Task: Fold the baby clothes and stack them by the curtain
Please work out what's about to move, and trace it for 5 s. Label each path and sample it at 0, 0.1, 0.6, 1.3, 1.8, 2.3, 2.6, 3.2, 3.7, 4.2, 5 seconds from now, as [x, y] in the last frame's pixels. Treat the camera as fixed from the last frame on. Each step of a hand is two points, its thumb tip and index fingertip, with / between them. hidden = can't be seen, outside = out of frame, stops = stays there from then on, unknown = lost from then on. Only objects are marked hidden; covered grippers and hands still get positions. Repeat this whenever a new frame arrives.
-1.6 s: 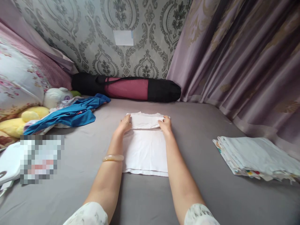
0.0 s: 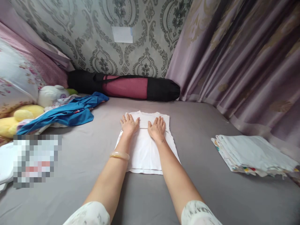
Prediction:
left hand: [138, 118]/[131, 115] [138, 118]/[130, 115] [143, 119]/[137, 115] [128, 113]/[129, 109] [120, 113]/[120, 111] [125, 114]/[126, 112] [137, 119]/[135, 119] [144, 140]/[143, 128] [136, 167]/[141, 147] [117, 169]/[125, 162] [106, 169]/[115, 169]
right hand: [150, 122]/[158, 118] [150, 122]/[158, 118] [152, 118]/[155, 114] [135, 118]/[137, 113] [125, 119]/[126, 114] [137, 118]/[138, 110] [150, 123]/[152, 117] [150, 145]/[148, 134] [154, 173]/[145, 161] [176, 179]/[166, 168] [184, 171]/[173, 164]

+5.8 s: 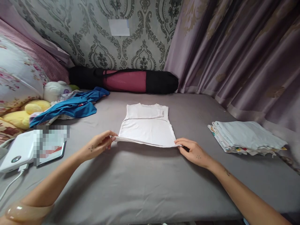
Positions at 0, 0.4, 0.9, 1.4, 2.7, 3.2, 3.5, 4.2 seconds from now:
white baby shirt: [147, 126] [148, 120] [149, 115] stops
left hand: [115, 139]/[118, 139] [121, 116]/[121, 118] [126, 104]/[127, 105] [128, 102]/[128, 102] [129, 107]/[131, 106] [146, 110]/[147, 106] [146, 112]/[146, 108] [140, 111]/[139, 108]
right hand: [180, 146]/[174, 148] [176, 121]/[175, 123] [170, 109]/[170, 109] [169, 106]/[169, 107] [168, 108]/[170, 109] [151, 108]/[150, 104] [148, 112]/[146, 107] [155, 111]/[157, 106]

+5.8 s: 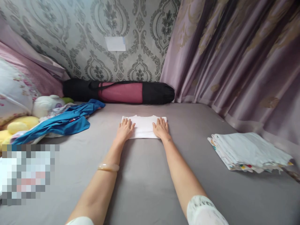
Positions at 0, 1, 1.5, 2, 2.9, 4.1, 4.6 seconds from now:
left hand: [134, 124]/[130, 120] [124, 123]/[124, 120] [119, 125]/[121, 120] [118, 125]/[120, 120] [116, 125]/[118, 120] [113, 121]/[117, 120] [123, 123]/[125, 119]
right hand: [155, 122]/[159, 118] [148, 123]/[151, 119] [141, 124]/[144, 119] unknown

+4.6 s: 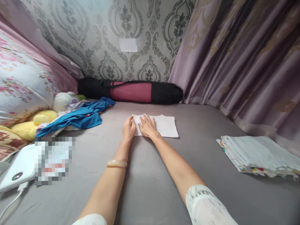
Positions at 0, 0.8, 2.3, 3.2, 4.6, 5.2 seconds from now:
white baby shirt: [154, 126] [154, 126] [154, 126] [153, 126] [155, 145] [153, 143]
left hand: [133, 121]/[134, 117] [142, 126]/[143, 123] [143, 122]/[141, 120] [139, 116]/[139, 117] [123, 154]/[135, 150] [152, 141]/[153, 134]
right hand: [139, 124]/[140, 118] [146, 123]/[148, 118] [165, 121]/[169, 119] [171, 119]/[169, 117] [189, 157]/[176, 155] [156, 142]/[153, 133]

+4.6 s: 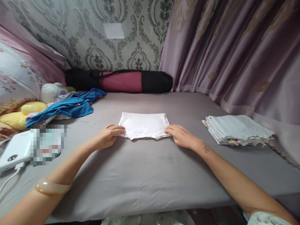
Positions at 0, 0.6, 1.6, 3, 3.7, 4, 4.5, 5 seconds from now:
left hand: [114, 136]/[126, 132] [142, 124]/[144, 118] [142, 121]/[143, 117] [135, 121]/[134, 116] [128, 124]/[128, 118] [127, 123]/[128, 117] [123, 121]/[125, 116] [119, 120]/[123, 115]
right hand: [175, 134]/[164, 134] [146, 125]/[143, 117] [145, 121]/[144, 115] [156, 121]/[159, 115] [155, 124]/[158, 117] [145, 125]/[146, 117] [137, 125]/[139, 117] [130, 125]/[133, 118]

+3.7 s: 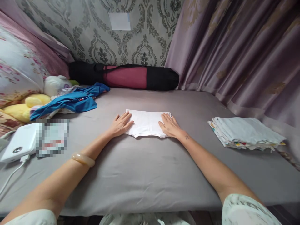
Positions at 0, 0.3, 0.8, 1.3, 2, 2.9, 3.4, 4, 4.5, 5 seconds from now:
left hand: [132, 122]/[132, 115] [131, 121]/[132, 114] [127, 118]/[129, 113] [123, 117]/[127, 112] [121, 113]/[123, 110] [132, 123]/[134, 117] [142, 122]/[144, 116] [146, 120]/[146, 115] [142, 122]/[141, 116] [137, 121]/[137, 115]
right hand: [159, 122]/[162, 115] [149, 123]/[150, 115] [141, 123]/[143, 115] [134, 122]/[137, 115] [122, 119]/[125, 112] [140, 119]/[142, 113] [148, 121]/[148, 114] [154, 118]/[155, 112] [160, 120]/[161, 113] [164, 119]/[164, 114]

